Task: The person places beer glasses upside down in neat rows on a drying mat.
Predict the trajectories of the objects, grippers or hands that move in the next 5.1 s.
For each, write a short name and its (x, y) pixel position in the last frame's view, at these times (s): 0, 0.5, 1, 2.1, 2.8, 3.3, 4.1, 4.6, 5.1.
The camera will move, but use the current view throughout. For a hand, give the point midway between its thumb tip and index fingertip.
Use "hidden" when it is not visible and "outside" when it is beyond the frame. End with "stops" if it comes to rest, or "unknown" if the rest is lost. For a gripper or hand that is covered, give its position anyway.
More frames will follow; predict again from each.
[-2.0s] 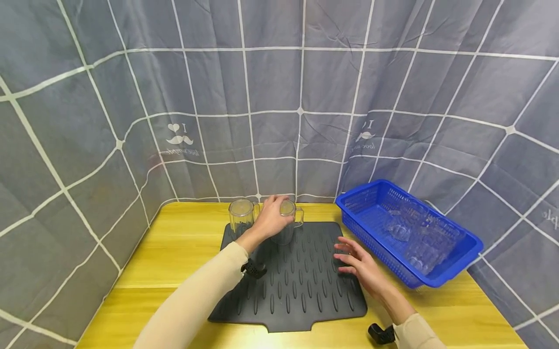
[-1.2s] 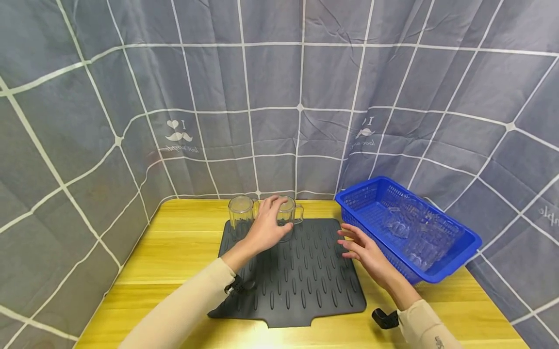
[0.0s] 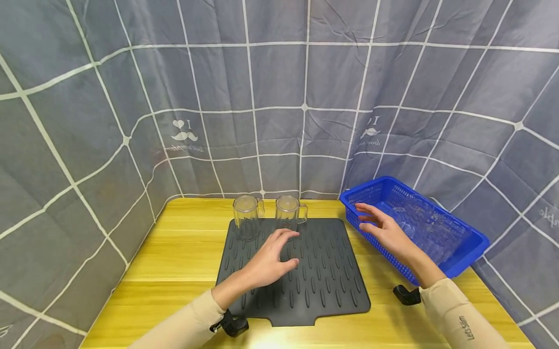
clear glass beer mug: (410, 222) (410, 222) (410, 222) (410, 222) (408, 223) (408, 222) (408, 217) (401, 207) (392, 197)
left hand: (296, 247) (295, 252) (297, 256) (299, 259) (297, 259) (298, 259) (299, 259) stops
right hand: (355, 214) (373, 198) (389, 191) (406, 200) (408, 202) (407, 202) (408, 197) (406, 191) (405, 183)

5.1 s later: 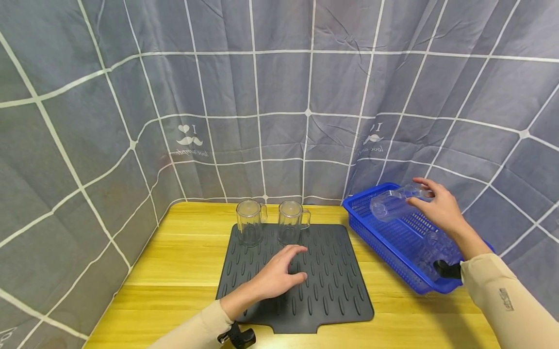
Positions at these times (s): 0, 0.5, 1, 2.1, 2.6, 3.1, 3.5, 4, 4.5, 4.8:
clear glass beer mug: (396, 203) (380, 207) (364, 222) (336, 242) (334, 245) (332, 244) (332, 242) (332, 238) (331, 227) (330, 222)
left hand: (306, 261) (307, 258) (306, 254) (310, 245) (310, 242) (310, 238) (313, 231) (319, 222) (325, 212) (328, 207)
right hand: (408, 188) (398, 193) (382, 209) (356, 231) (353, 234) (351, 237) (352, 240) (357, 244) (362, 250) (366, 254)

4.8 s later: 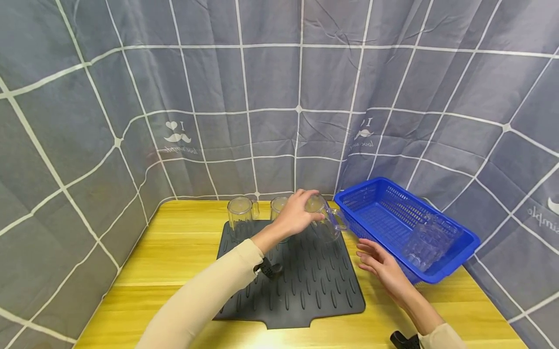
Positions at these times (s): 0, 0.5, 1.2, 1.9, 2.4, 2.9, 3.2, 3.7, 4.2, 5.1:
left hand: (320, 203) (324, 205) (327, 207) (328, 207) (328, 206) (327, 211) (328, 219) (323, 237) (316, 249) (307, 270)
right hand: (357, 249) (358, 255) (360, 261) (361, 262) (361, 258) (359, 253) (357, 250) (356, 251) (357, 250) (355, 246)

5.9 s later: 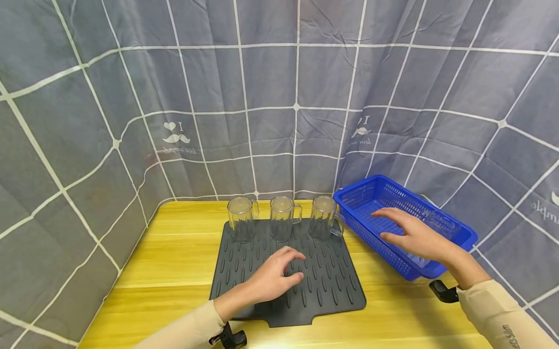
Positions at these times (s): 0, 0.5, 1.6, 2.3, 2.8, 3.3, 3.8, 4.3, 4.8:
clear glass beer mug: (419, 255) (419, 255) (419, 255) (418, 244) (418, 244) (412, 240) (406, 229) (403, 224) (396, 219)
right hand: (373, 225) (388, 222) (399, 234) (405, 233) (410, 239) (409, 229) (412, 220) (412, 213) (412, 211)

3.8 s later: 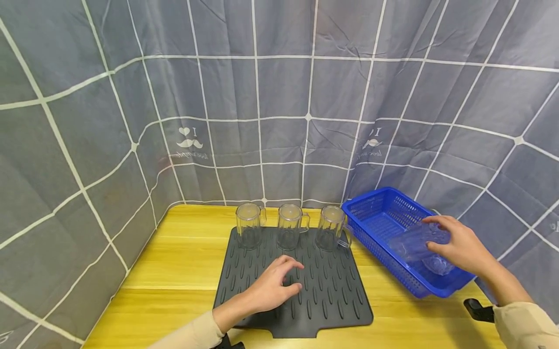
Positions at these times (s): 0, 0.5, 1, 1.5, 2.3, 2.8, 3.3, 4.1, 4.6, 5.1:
clear glass beer mug: (418, 242) (413, 235) (406, 231) (395, 236) (370, 249) (354, 259) (345, 262) (324, 267) (318, 270) (309, 269)
left hand: (302, 278) (301, 279) (301, 277) (302, 275) (303, 274) (303, 274) (303, 268) (300, 263) (295, 263) (290, 256)
right hand: (423, 234) (423, 227) (423, 224) (414, 228) (388, 241) (372, 250) (362, 252) (343, 260) (336, 262) (330, 262)

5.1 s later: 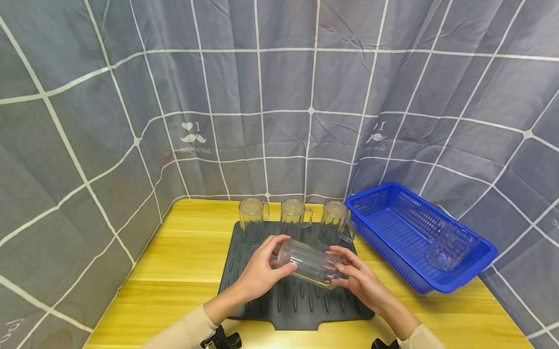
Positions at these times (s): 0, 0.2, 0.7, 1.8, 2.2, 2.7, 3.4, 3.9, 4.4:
clear glass beer mug: (310, 264) (303, 267) (287, 264) (248, 258) stops
left hand: (292, 251) (288, 251) (281, 250) (248, 243) (245, 242) (246, 241) (249, 241) (253, 237) (264, 240)
right hand: (332, 257) (336, 257) (344, 259) (358, 258) (357, 261) (357, 262) (358, 262) (361, 260) (364, 258)

